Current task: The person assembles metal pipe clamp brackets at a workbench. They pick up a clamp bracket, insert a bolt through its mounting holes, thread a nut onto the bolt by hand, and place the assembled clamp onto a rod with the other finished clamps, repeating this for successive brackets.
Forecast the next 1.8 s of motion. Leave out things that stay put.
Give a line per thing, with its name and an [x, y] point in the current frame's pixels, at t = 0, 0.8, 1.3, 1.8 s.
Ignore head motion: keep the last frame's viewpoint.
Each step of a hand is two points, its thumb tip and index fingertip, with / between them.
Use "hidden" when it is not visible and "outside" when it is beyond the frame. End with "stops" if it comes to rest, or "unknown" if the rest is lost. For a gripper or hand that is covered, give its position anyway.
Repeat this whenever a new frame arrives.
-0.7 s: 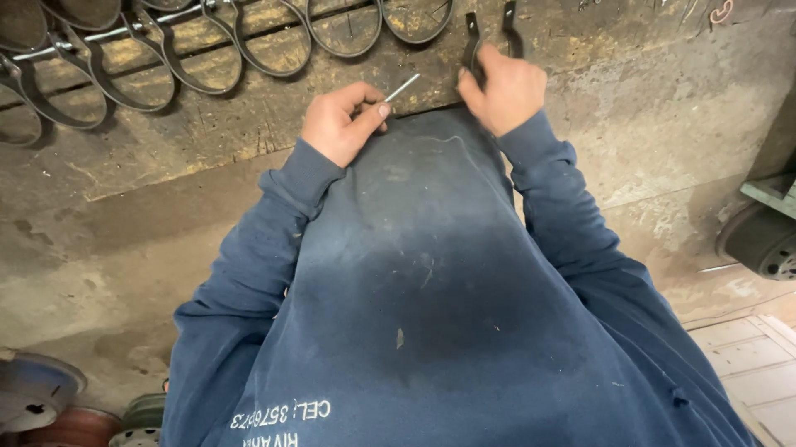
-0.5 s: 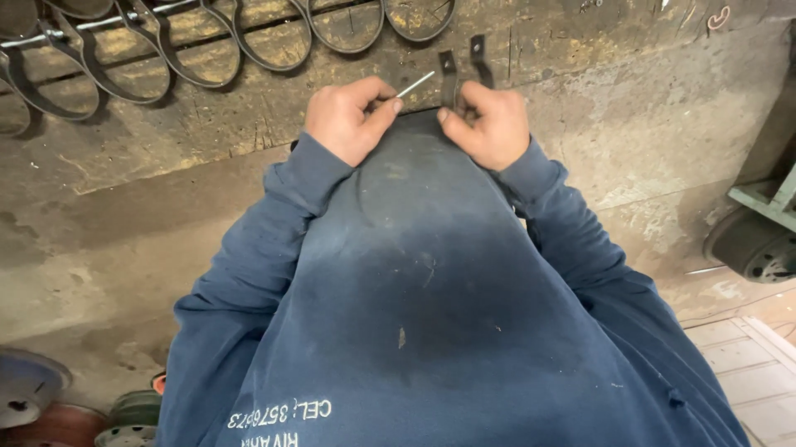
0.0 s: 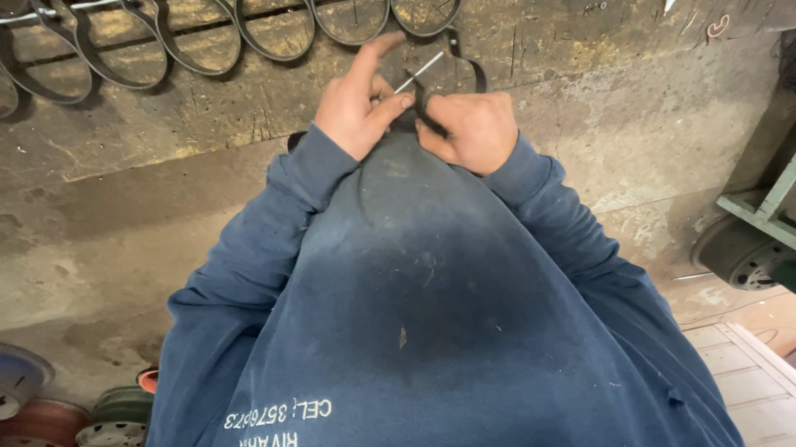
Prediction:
black metal pipe clamp bracket: [451, 84] [436, 90] [435, 89] [427, 89]
left hand: [408, 95]/[399, 52] [402, 85]/[400, 86] [401, 84]/[397, 84] [406, 71]/[404, 70]
right hand: [418, 126]/[442, 124] [409, 142]/[433, 137] [409, 140]/[434, 138] [403, 147]/[426, 139]

